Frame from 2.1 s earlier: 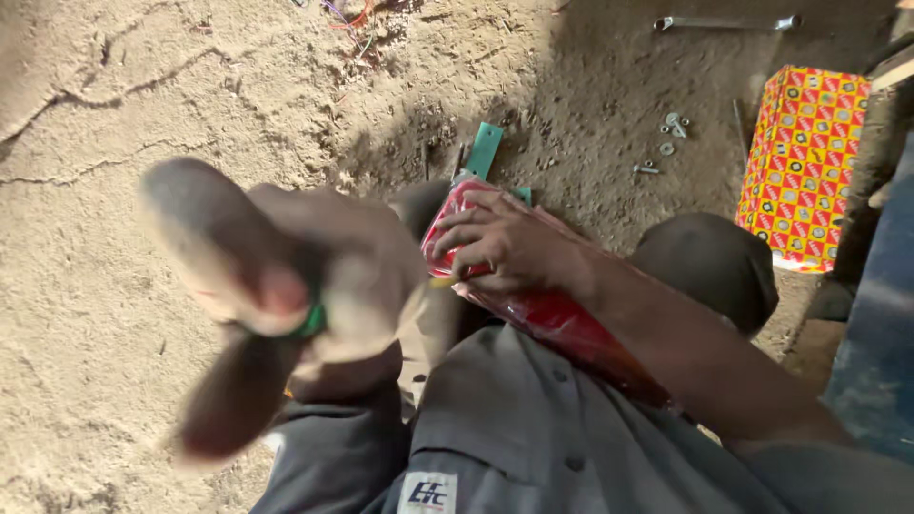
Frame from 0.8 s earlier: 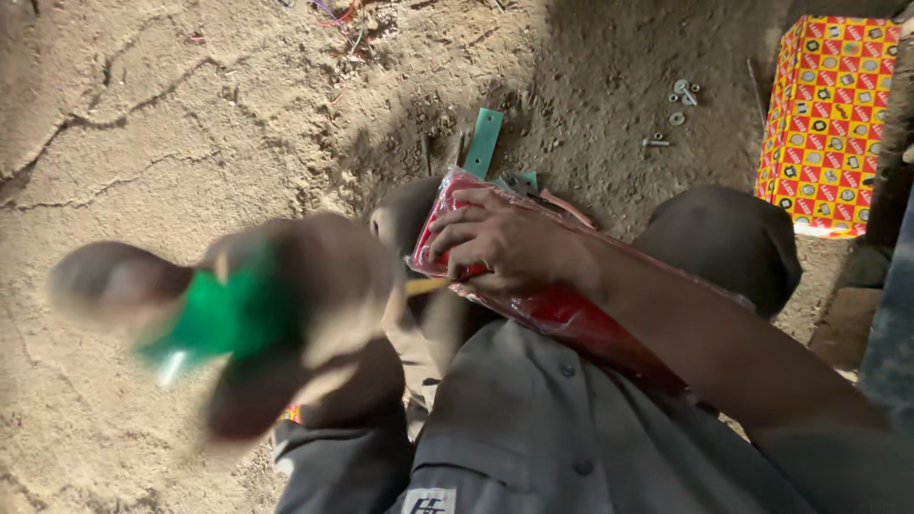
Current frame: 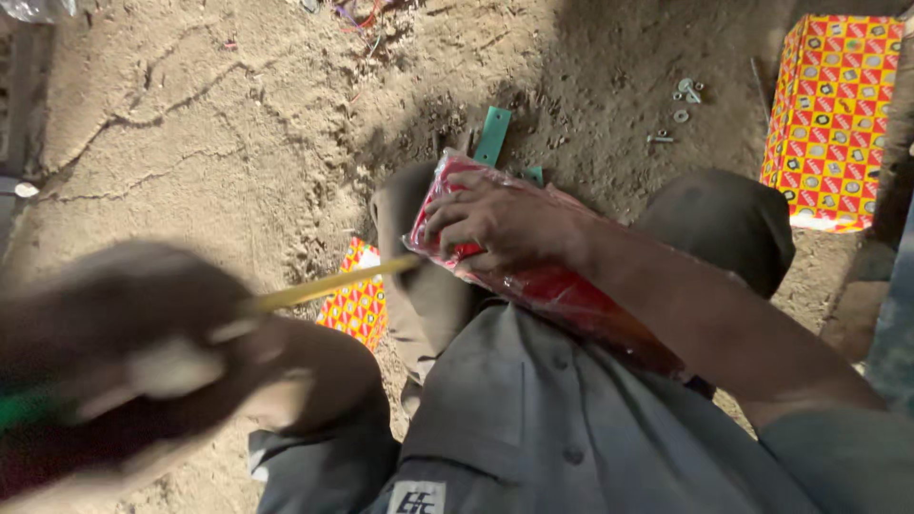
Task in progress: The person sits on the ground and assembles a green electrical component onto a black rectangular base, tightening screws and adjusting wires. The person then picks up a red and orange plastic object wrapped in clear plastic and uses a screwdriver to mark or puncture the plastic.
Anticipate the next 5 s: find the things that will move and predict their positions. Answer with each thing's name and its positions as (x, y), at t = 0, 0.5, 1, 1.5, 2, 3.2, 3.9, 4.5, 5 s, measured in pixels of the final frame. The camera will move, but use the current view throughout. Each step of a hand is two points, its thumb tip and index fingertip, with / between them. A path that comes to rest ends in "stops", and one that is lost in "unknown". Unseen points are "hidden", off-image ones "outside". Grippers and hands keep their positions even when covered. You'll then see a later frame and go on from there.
screwdriver with green handle and yellow shaft: (264, 304) (568, 208) (777, 220) outside outside (842, 220) (834, 151) (885, 134) (819, 220)
red and orange tail light wrapped in clear plastic: (550, 286) (560, 271) (539, 254) (537, 242) (555, 240) (557, 237) (551, 238) (528, 236) (534, 240)
left hand: outside/(43, 340) (404, 133)/(428, 127) (829, 91)/(794, 126) outside (776, 263)/(782, 231) (705, 257)/(711, 246) (700, 250)/(720, 228) (700, 247)/(708, 232) (685, 258)/(700, 247)
right hand: (463, 272)/(446, 262) (715, 242)/(712, 224) (675, 274)/(676, 258) (802, 234)/(805, 228) outside outside outside outside outside

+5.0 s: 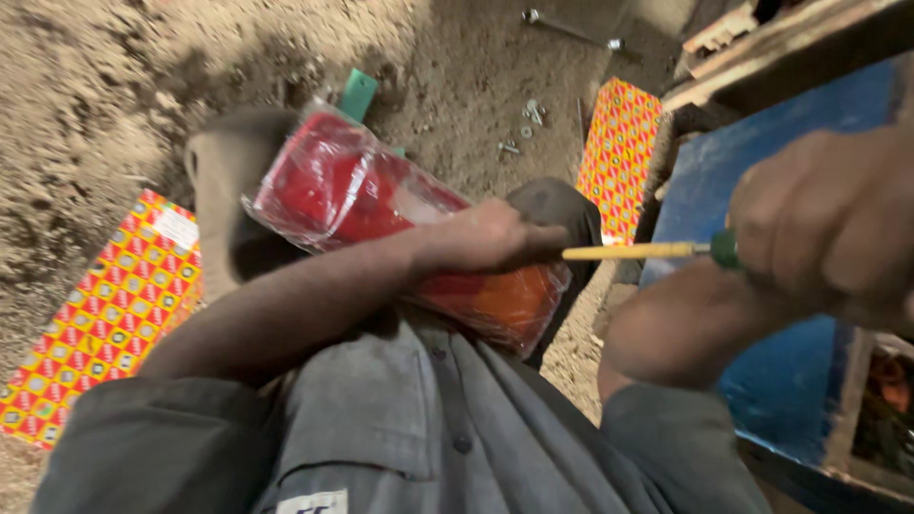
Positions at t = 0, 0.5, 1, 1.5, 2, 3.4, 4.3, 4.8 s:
screwdriver with green handle and yellow shaft: (693, 250) (708, 219) (677, 191) (681, 191) (674, 191) hidden hidden (618, 263)
red and orange tail light wrapped in clear plastic: (407, 226) (412, 229) (413, 226) (416, 225) (417, 224) (394, 224) (390, 215) (389, 214)
left hand: (540, 260)/(552, 251) (553, 263)/(556, 245) (534, 245)/(557, 235) (540, 248)/(559, 236) (542, 252)/(554, 237) (698, 110)/(679, 120) (802, 305)/(827, 282) (875, 346)/(884, 316)
right hand: (895, 309)/(846, 279) outside outside/(842, 120) outside/(844, 102) outside/(843, 115) (530, 265)/(535, 246) (536, 260)/(540, 243) (531, 258)/(530, 250)

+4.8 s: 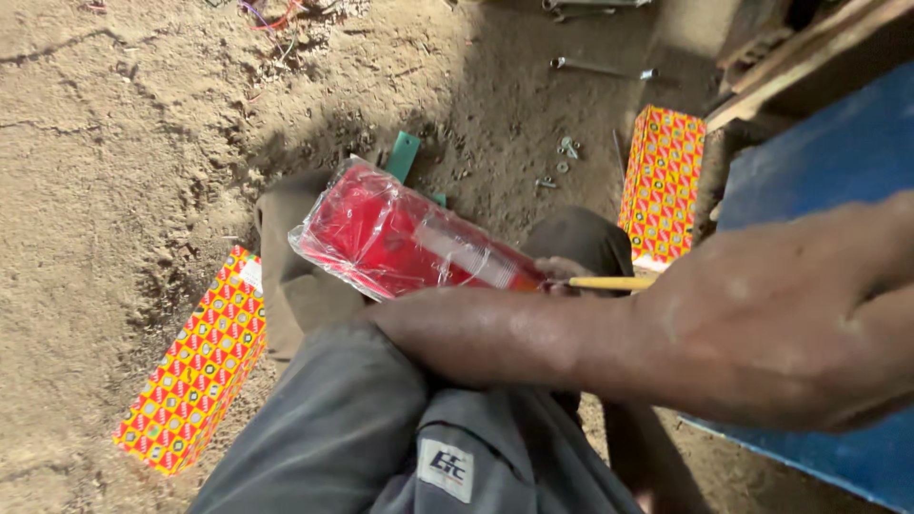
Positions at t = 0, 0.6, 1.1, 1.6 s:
screwdriver with green handle and yellow shaft: (621, 283) hidden hidden (633, 230)
left hand: outside outside outside outside/(912, 75)
right hand: (561, 288)/(562, 281) (607, 282)/(610, 267) (668, 241)/(633, 234) (664, 237)/(631, 230)

